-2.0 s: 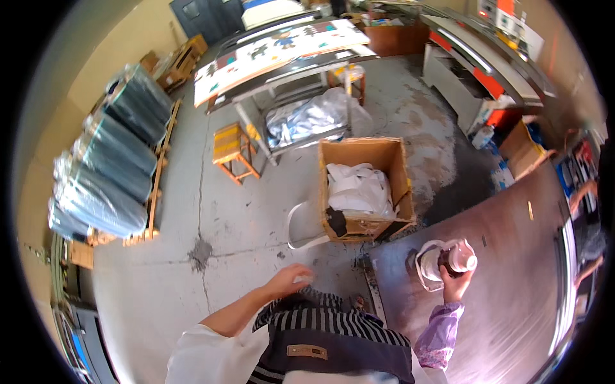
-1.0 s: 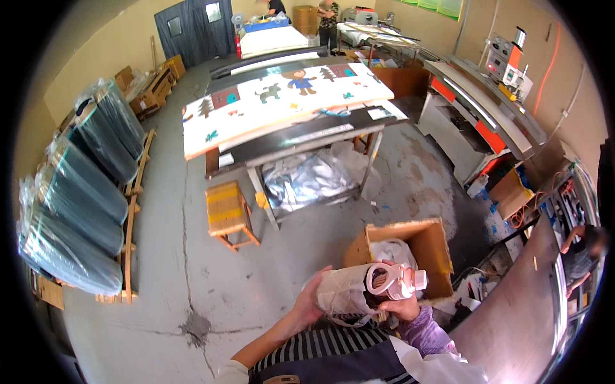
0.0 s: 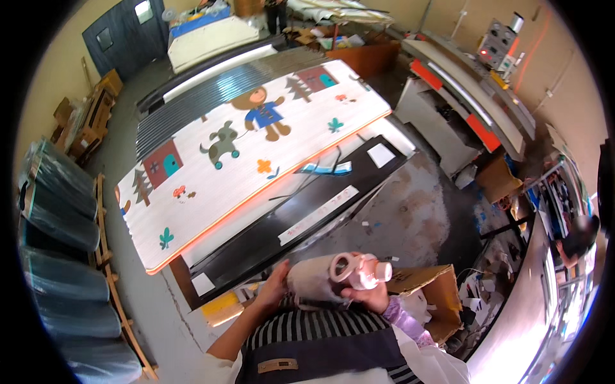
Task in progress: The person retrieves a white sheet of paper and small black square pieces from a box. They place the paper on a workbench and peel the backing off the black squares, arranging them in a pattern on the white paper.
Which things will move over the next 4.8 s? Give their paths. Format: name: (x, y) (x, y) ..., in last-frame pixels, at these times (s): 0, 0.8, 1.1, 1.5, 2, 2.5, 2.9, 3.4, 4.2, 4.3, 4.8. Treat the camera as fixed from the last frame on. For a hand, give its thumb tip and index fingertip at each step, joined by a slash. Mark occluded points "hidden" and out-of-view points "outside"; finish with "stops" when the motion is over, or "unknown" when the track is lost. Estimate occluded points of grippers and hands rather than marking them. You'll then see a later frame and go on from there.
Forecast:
pink water bottle in fabric sleeve: (336, 277) (347, 188) (313, 183) (279, 185) (277, 186) (277, 186) (277, 186) hidden hidden hidden hidden
left hand: (285, 271)/(290, 264) (255, 191)/(265, 192) (244, 192)/(257, 199) (247, 205)/(254, 208) (263, 242)/(251, 229) (326, 323)/(333, 321) (332, 342)/(335, 339) outside outside outside outside
right hand: (342, 295)/(353, 255) (353, 196)/(361, 169) (310, 193)/(318, 166) (276, 196)/(280, 166) (351, 268)/(354, 259) (340, 364)/(341, 363) outside outside outside outside outside

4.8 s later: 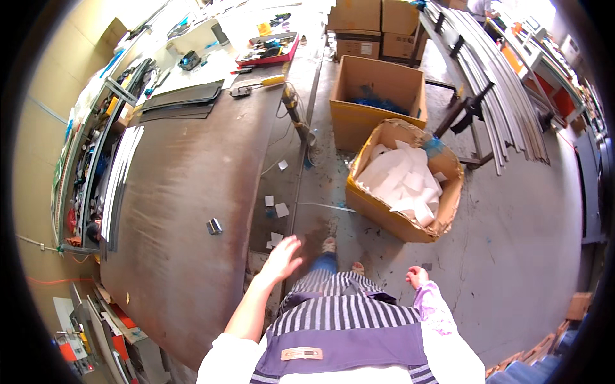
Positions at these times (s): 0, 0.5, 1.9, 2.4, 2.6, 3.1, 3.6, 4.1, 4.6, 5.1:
white paper sheet: hidden hidden (409, 155) (354, 180) (338, 171) (292, 171) (369, 183) (366, 121) (234, 141) (237, 245)
small white paper offcut: hidden hidden hidden hidden hidden (389, 166) (403, 120) (422, 147) (429, 161) (387, 148)
left hand: (300, 261)/(299, 243) (262, 180)/(243, 165) (245, 191)/(233, 170) (342, 184)/(340, 184) (319, 175)/(323, 173) (254, 171)/(260, 165) (363, 160)/(355, 134) (394, 146)/(386, 143) (218, 135)/(219, 136) (206, 234)/(205, 239)
right hand: (409, 274)/(409, 269) (397, 261)/(400, 258) (410, 182)/(408, 172) (369, 202)/(358, 194) (383, 185)/(383, 172) (352, 158)/(346, 162) (363, 145)/(363, 147) (391, 134)/(392, 144) (438, 144)/(437, 147) (315, 215)/(287, 184)

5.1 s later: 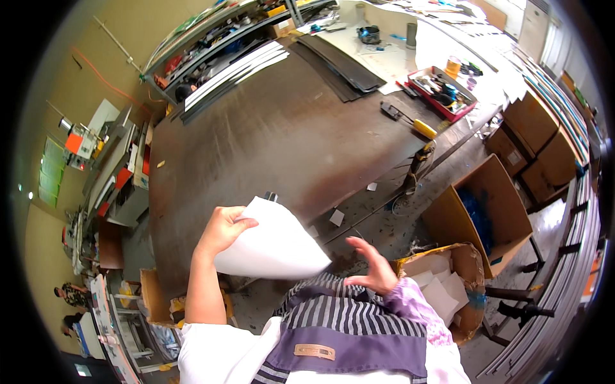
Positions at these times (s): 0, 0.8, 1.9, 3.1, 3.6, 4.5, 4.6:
white paper sheet: (271, 244) (248, 189) (249, 199) stops
stack of small black squares: (271, 197) (271, 197) (271, 197) (271, 197) (273, 202) (247, 204) (247, 203)
left hand: (255, 222)/(251, 222) (211, 199)/(206, 191) (252, 214)/(243, 204) (253, 212)/(245, 200) (280, 207)/(285, 193) (257, 220)/(258, 205) (257, 220)/(258, 205)
right hand: (344, 284)/(352, 240) (280, 183)/(283, 183) (320, 129)/(323, 120) (312, 218)/(307, 204) (296, 223)/(293, 208) (259, 216)/(259, 205) (259, 217)/(259, 205)

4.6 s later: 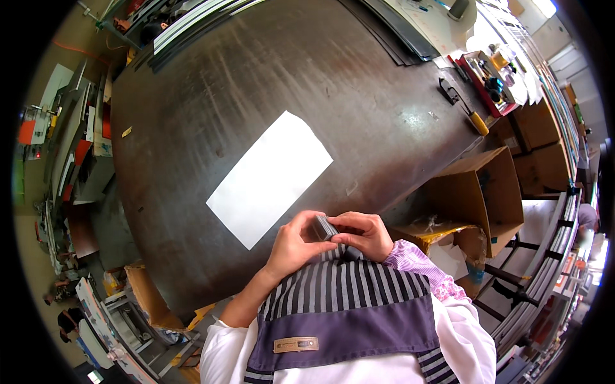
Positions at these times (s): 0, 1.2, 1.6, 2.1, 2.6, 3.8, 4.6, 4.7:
stack of small black squares: (324, 228) (325, 203) (328, 191) (332, 193) (333, 197) (338, 216) (337, 225) (340, 227)
yellow rubber band: hidden (326, 206) (329, 196) (333, 198) (333, 202) (332, 219) (328, 226) (326, 227)
left hand: (334, 244)/(323, 216) (330, 220)/(318, 195) (324, 202)/(319, 202) (326, 204)/(322, 204) (327, 208)/(323, 207) (323, 222)/(319, 224) (310, 223)/(307, 219) (310, 222)/(307, 219)
right hand: (336, 239)/(330, 220) (330, 218)/(331, 202) (333, 211)/(336, 190) (335, 210)/(339, 191) (336, 214)/(341, 195) (344, 226)/(344, 214) (351, 229)/(340, 215) (349, 230)/(341, 216)

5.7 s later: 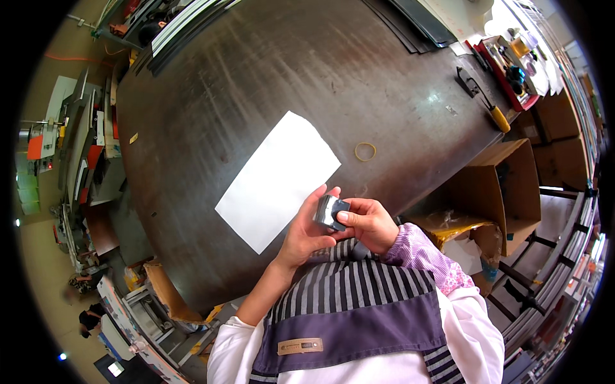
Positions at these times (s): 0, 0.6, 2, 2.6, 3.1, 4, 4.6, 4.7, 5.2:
stack of small black squares: (332, 212) (321, 221) (342, 216) (350, 218) (349, 218) (346, 217) (315, 211) stops
left hand: (336, 239)/(329, 190) (334, 244)/(315, 205) (348, 233)/(340, 203) (355, 235)/(351, 206) (355, 234)/(350, 206) (351, 234)/(344, 205) (326, 228)/(307, 200) stops
right hand: (340, 214)/(330, 209) (329, 227)/(323, 216) (355, 210)/(338, 215) (363, 214)/(347, 213) (363, 216)/(346, 215) (358, 212)/(341, 211) (326, 202)/(309, 204) stops

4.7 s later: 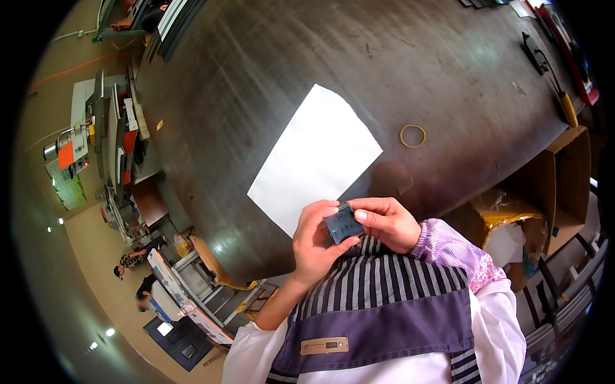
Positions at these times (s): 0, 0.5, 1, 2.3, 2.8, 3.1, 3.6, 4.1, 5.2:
stack of small black squares: (343, 224) (341, 219) (342, 212) (363, 204) (403, 179) (381, 187) (395, 158) (400, 153) (400, 153)
stack of small black squares: hidden hidden hidden (335, 206) (243, 152) (237, 152) stops
black marker with red cap: hidden hidden hidden (540, 21) (540, 21) (540, 21) (540, 21) (540, 21) (512, 55)
left hand: (357, 239)/(336, 208) (355, 234)/(336, 205) (357, 227)/(338, 197) (344, 208)/(333, 184) (256, 149)/(232, 147) (369, 194)/(362, 168) (393, 165)/(386, 154) (378, 180)/(367, 162) (433, 183)/(434, 167)
right hand: (359, 211)/(339, 208) (358, 206)/(339, 205) (355, 212)/(342, 203) (378, 199)/(375, 191) (413, 177)/(412, 169) (392, 185)/(388, 177) (423, 132)/(426, 118) (509, 102)/(509, 96) (498, 96)/(479, 96)

